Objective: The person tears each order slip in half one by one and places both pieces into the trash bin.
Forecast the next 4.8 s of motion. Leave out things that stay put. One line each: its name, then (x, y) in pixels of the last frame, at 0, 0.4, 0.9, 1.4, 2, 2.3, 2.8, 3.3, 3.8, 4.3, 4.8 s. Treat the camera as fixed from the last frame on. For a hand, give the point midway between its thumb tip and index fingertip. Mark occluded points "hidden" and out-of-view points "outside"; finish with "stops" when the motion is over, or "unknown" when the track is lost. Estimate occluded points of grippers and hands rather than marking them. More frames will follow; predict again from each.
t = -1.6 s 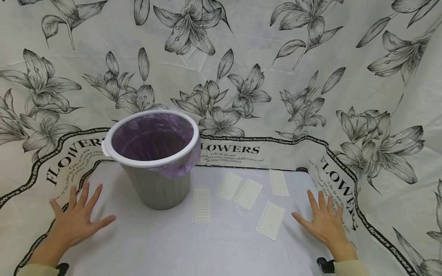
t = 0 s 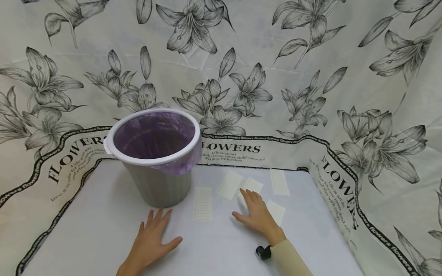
left hand: (184, 222) (191, 221) (198, 218) (200, 216) (202, 214) (201, 215) (200, 215) (199, 215) (198, 215) (199, 211) (201, 201)
right hand: (243, 200) (230, 195) (218, 188) (214, 186) (213, 187) (214, 188) (213, 191) (212, 193) (215, 193) (223, 198) (230, 210)

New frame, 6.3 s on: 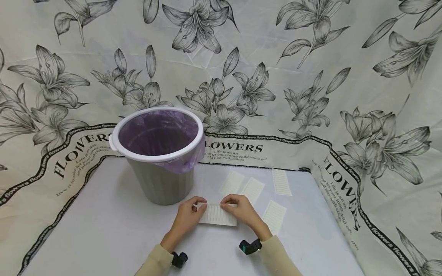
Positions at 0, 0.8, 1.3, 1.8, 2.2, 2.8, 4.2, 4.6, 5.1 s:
white paper order slip: (217, 215) (214, 218) (212, 220) (210, 223) (211, 225) (211, 221) (222, 216) (227, 214) (230, 213)
left hand: (213, 203) (217, 205) (216, 208) (215, 210) (216, 211) (214, 208) (203, 202) (197, 202) (194, 206)
right hand: (227, 204) (223, 207) (221, 210) (220, 212) (220, 213) (222, 211) (233, 205) (238, 203) (240, 202)

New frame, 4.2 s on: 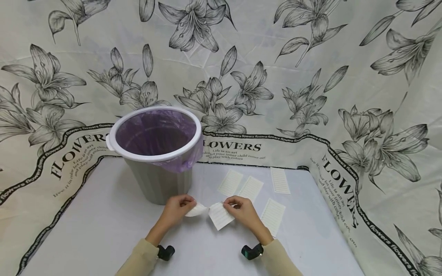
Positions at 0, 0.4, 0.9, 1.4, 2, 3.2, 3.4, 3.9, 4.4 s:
white paper order slip: (220, 215) (226, 214) (229, 213) (233, 207) (227, 195) (211, 164) (207, 155) (192, 134) (181, 126)
left hand: (202, 202) (195, 202) (192, 205) (192, 205) (192, 205) (185, 177) (181, 166) (169, 145) (154, 129)
right hand: (232, 204) (237, 202) (238, 201) (240, 194) (235, 184) (220, 153) (217, 144) (202, 123) (190, 113)

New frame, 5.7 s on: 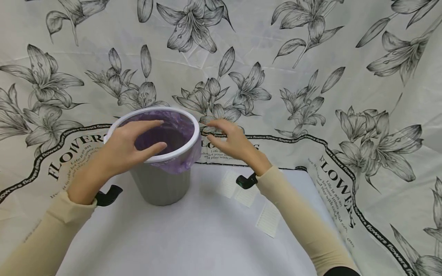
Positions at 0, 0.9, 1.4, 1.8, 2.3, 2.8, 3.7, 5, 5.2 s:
white paper order slip: (229, 183) (229, 183) (229, 183) (229, 183) (226, 181) (218, 193) (211, 209) (207, 216) (209, 215)
left hand: (171, 135) (225, 189) (220, 200) (218, 200) (217, 200) (217, 200) (211, 210) stops
right hand: (214, 131) (240, 174) (238, 183) (242, 180) (242, 179) (235, 193) (220, 200) (218, 208) (219, 208)

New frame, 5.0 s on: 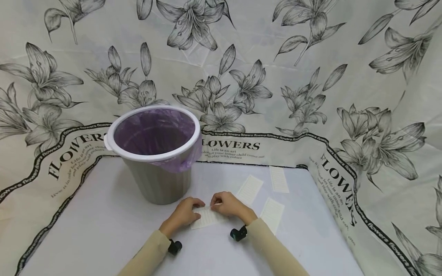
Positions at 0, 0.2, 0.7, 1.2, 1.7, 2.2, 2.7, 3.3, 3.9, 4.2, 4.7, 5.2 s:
left hand: (210, 210) (209, 208) (212, 202) (214, 200) (215, 206) stops

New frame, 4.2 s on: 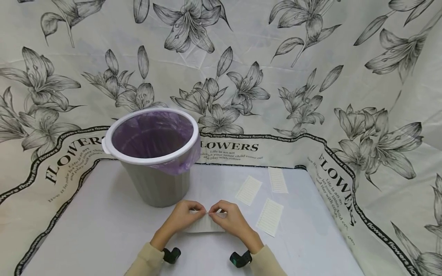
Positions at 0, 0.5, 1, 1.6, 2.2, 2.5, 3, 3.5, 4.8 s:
white paper order slip: (206, 224) (206, 225) (204, 223) (203, 218) (197, 219) (194, 218) (190, 216) (181, 217) (165, 217)
left hand: (213, 211) (214, 211) (212, 209) (210, 206) (207, 207) (203, 205) (195, 204) (185, 204) (171, 202)
right hand: (216, 213) (217, 214) (218, 212) (220, 210) (222, 210) (224, 210) (226, 210) (228, 208) (227, 199)

